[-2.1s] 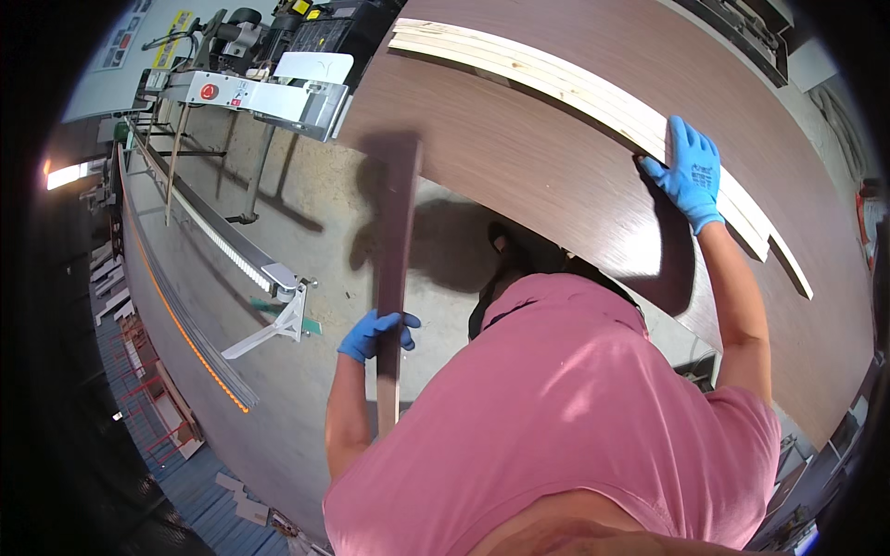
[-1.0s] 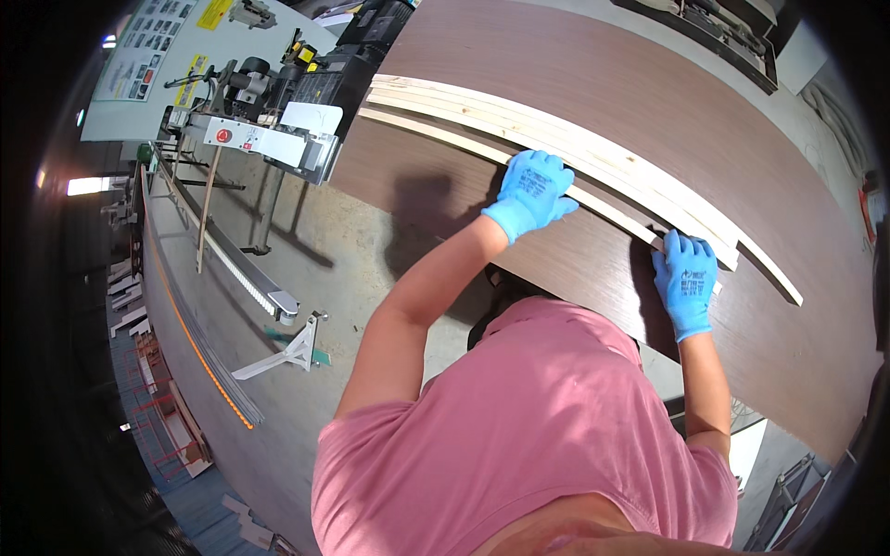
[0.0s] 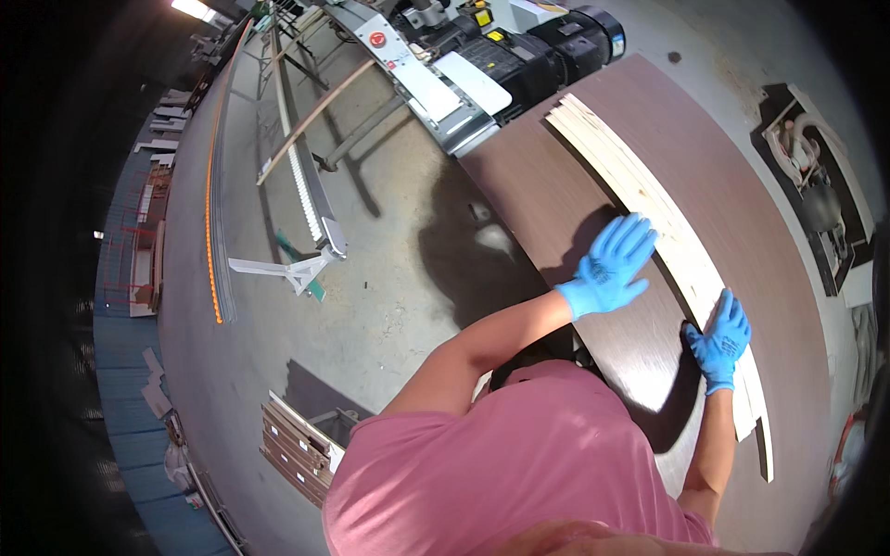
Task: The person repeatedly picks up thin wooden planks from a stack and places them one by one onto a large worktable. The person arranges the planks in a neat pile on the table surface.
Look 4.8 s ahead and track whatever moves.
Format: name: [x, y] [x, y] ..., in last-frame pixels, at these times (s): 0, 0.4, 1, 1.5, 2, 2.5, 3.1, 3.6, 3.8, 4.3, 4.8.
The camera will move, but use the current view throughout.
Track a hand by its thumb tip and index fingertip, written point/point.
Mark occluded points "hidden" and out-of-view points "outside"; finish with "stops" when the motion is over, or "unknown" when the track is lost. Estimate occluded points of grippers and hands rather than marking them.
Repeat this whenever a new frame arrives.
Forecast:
long wooden plank with brown face: [665, 250] [687, 211] [718, 228] stops
long wooden plank with brown face: [309, 117] [309, 117] [309, 117] [325, 134] [362, 153] [527, 207] [684, 337] [717, 370] [695, 342] [662, 282] [648, 267]
left hand: [642, 282]/[651, 233] [494, 268]/[472, 230] [391, 209]/[364, 183] [353, 166]/[337, 138] [360, 186]/[361, 164] [440, 234]/[466, 210] [639, 313]/[647, 306] [647, 316]/[666, 302] [644, 307]/[666, 275] [456, 230]/[441, 213] [412, 205]/[394, 191]
right hand: [694, 327]/[730, 287] [726, 311]/[756, 271] [740, 312]/[773, 273] [746, 326]/[778, 285] [740, 322]/[775, 283] [735, 286]/[768, 265] [675, 384]/[687, 382] [662, 356]/[679, 348] [668, 350]/[679, 342] [695, 367]/[705, 360] [656, 285]/[673, 274]

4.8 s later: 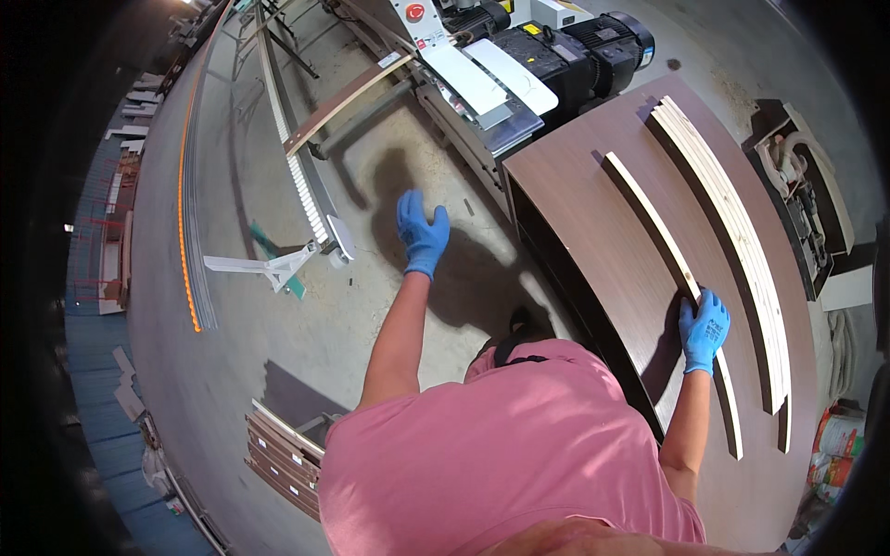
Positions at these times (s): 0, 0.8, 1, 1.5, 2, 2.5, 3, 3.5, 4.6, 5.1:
long wooden plank with brown face: [694, 292] [691, 289] [699, 295] [694, 294] [703, 307] [715, 328] [693, 313] stops
short wooden plank with brown face: [345, 97] [365, 121] [372, 122] [390, 169] [552, 276] [731, 325] [717, 283] [705, 273] [693, 267] [693, 273]
left hand: [439, 207]/[417, 189] [372, 150]/[355, 120] [370, 144]/[365, 124] [375, 192]/[369, 173] [466, 249]/[493, 237] [664, 264]/[683, 266] [674, 242]/[682, 235] [664, 268]/[679, 226] [673, 277]/[685, 231] [666, 270]/[676, 219]
right hand: [687, 303]/[702, 294] [692, 307]/[706, 304] [695, 311]/[710, 303] [687, 303]/[702, 298] [695, 305]/[714, 288] [712, 362]/[720, 356] [712, 319]/[715, 315] [700, 317]/[711, 309] [692, 324]/[715, 307] [692, 320]/[712, 302]

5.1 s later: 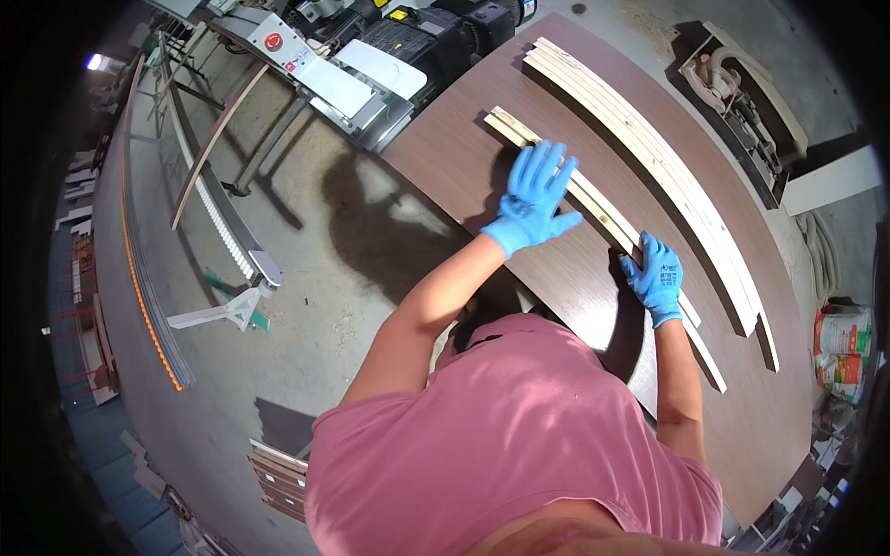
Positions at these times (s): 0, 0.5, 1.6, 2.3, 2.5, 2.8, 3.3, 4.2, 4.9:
long wooden plank with brown face: [210, 142] [210, 142] [247, 180] [296, 223] [305, 226] [375, 239] [549, 288] [639, 288] [620, 262]
left hand: [573, 214]/[568, 158] [341, 193]/[303, 178] [274, 174]/[258, 157] [286, 246]/[281, 228] [289, 266]/[284, 241] [320, 262]/[333, 227] [540, 283]/[553, 279] [621, 286]/[640, 263] [621, 271]/[647, 233]
right hand: [623, 258]/[641, 233] [626, 256]/[643, 236] [638, 265]/[655, 241] [621, 253]/[648, 224] [521, 253]/[543, 211] [439, 326]/[433, 299] [615, 342]/[627, 323] [673, 362]/[691, 355] [626, 275]/[657, 249]

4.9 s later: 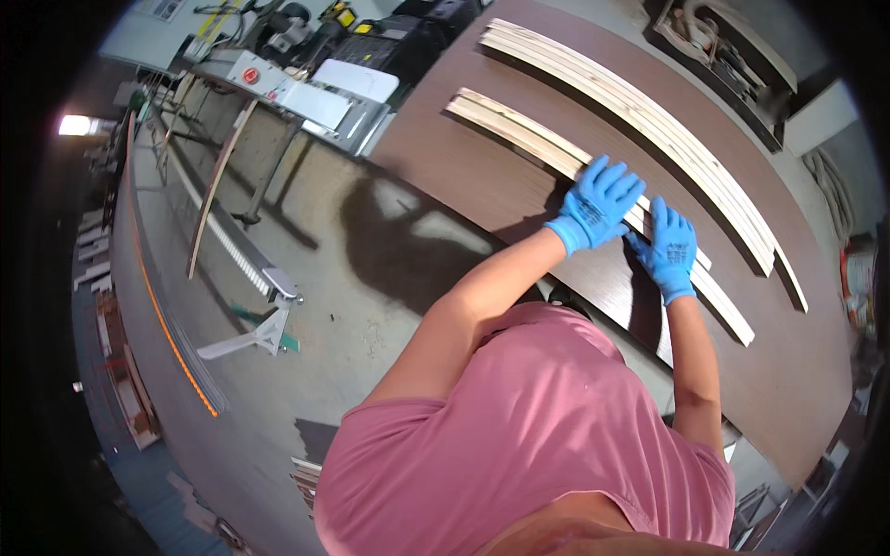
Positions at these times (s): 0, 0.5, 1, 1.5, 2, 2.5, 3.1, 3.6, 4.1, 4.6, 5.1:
long wooden plank with brown face: [622, 206] [629, 192] [636, 191] [642, 191] [636, 192] [622, 197] [633, 212] [633, 212] [634, 215] [626, 203] [625, 195]
short wooden plank with brown face: [598, 167] [602, 160] [611, 159] [619, 161] [615, 163] [599, 163] [601, 171] [601, 171] [601, 171] [601, 166] [606, 164]
long wooden plank with brown face: [615, 214] [620, 200] [626, 198] [631, 197] [626, 200] [615, 205] [627, 220] [627, 220] [628, 223] [620, 211] [617, 203]
long wooden plank with brown face: [214, 185] [214, 185] [214, 185] [214, 196] [227, 207] [281, 223] [589, 255] [625, 243] [625, 238] [615, 221] [607, 210]
left hand: [624, 228]/[641, 183] [429, 195]/[397, 167] [296, 220]/[265, 204] [276, 206]/[252, 186] [276, 220]/[268, 207] [304, 284]/[309, 246] [573, 258]/[579, 247] [615, 252]/[639, 208] [625, 254]/[640, 196] [626, 229]/[644, 191] [443, 181]/[402, 147]
right hand: [629, 232]/[655, 199] [645, 236]/[668, 197] [656, 241]/[680, 202] [668, 248]/[686, 208] [666, 249]/[684, 212] [632, 234]/[667, 197] [639, 310]/[652, 291] [674, 309]/[686, 301] [690, 315]/[702, 312] [627, 242]/[657, 192] [641, 245]/[663, 200]

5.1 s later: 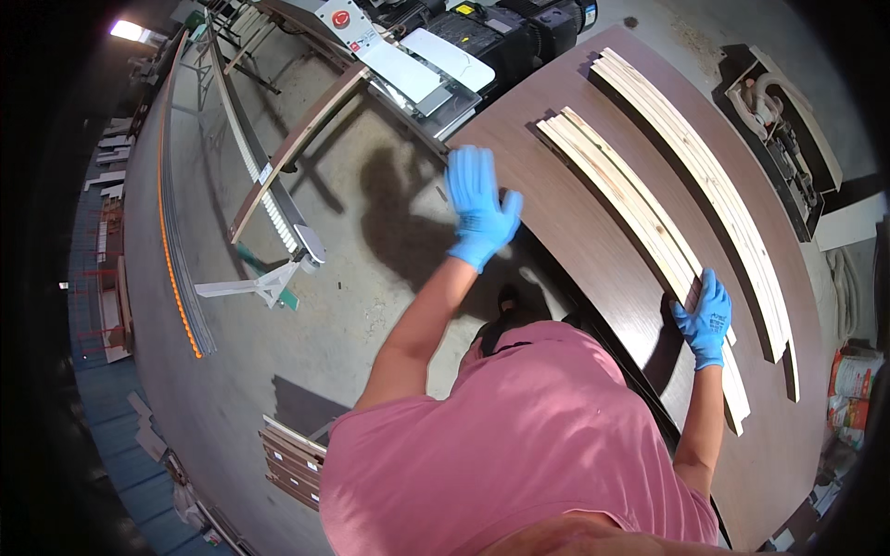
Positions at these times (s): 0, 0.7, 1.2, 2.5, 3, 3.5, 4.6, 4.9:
long wooden plank with brown face: [674, 253] [688, 265] [682, 256] [685, 278] [677, 262] [675, 276] [666, 271] [681, 287]
short wooden plank with brown face: [665, 218] [672, 221] [673, 223] [673, 234] [667, 224] [662, 238] [644, 233] [659, 247]
long wooden plank with brown face: [666, 259] [679, 268] [674, 261] [678, 284] [670, 269] [668, 283] [659, 277] [673, 294]
long wooden plank with brown face: [658, 264] [670, 272] [666, 267] [673, 293] [663, 275] [662, 291] [652, 285] [665, 299]
long wooden plank with brown face: [289, 147] [297, 152] [313, 198] [747, 343] [699, 273] [706, 314] [624, 266] [629, 274]
short wooden plank with brown face: [248, 46] [248, 46] [248, 46] [248, 46] [248, 46] [248, 46] [321, 133] [323, 131]
left hand: [516, 194]/[487, 149] [325, 164]/[306, 136] [322, 206]/[318, 188] [649, 284]/[685, 265] [615, 244]/[671, 205] [512, 135]/[499, 131] [359, 146]/[330, 117] [341, 141]/[328, 111]
right hand: [677, 304]/[708, 268] [691, 315]/[718, 281] [686, 315]/[716, 279] [681, 366]/[707, 346] [675, 322]/[704, 274] [668, 334]/[702, 284] [675, 347]/[707, 300] [688, 360]/[718, 312]

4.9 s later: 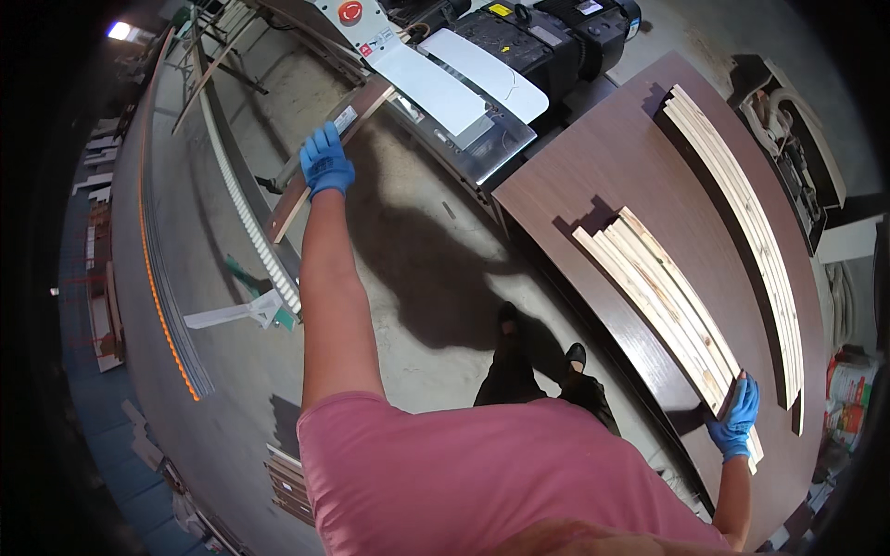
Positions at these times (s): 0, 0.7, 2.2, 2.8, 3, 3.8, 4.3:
long wooden plank with brown face: [712, 341] [716, 353] [771, 409] [769, 427] [773, 439] [763, 445] [780, 482]
short wooden plank with brown face: [698, 303] [702, 314] [751, 366] [769, 404] [773, 422] [765, 430] [785, 471]
long wooden plank with brown face: [704, 346] [707, 358] [762, 410] [762, 429] [767, 442] [757, 447] [775, 484]
long wooden plank with brown face: [695, 352] [699, 363] [753, 414] [756, 432] [761, 445] [752, 450] [769, 486]
long wooden plank with brown face: [676, 342] [681, 352] [736, 404] [744, 422] [749, 440] [741, 443] [764, 482]
short wooden plank with brown face: [324, 153] [444, 200] [782, 388] [777, 401] [779, 417] [771, 424] [790, 470]
long wooden plank with brown face: [209, 72] [209, 72] [209, 72] [209, 72] [209, 72] [209, 72] [283, 208]
left hand: [344, 162]/[329, 124] [392, 197]/[394, 163] [646, 330]/[710, 300] [724, 395]/[764, 382] [745, 427]/[773, 414] [732, 389]/[761, 353] [330, 220]/[294, 186]
right hand: [710, 409]/[745, 370] [706, 401]/[736, 366] [694, 396]/[728, 348] [738, 445]/[762, 416] [752, 466]/[772, 441] [761, 481]/[776, 460] [679, 394]/[697, 367]

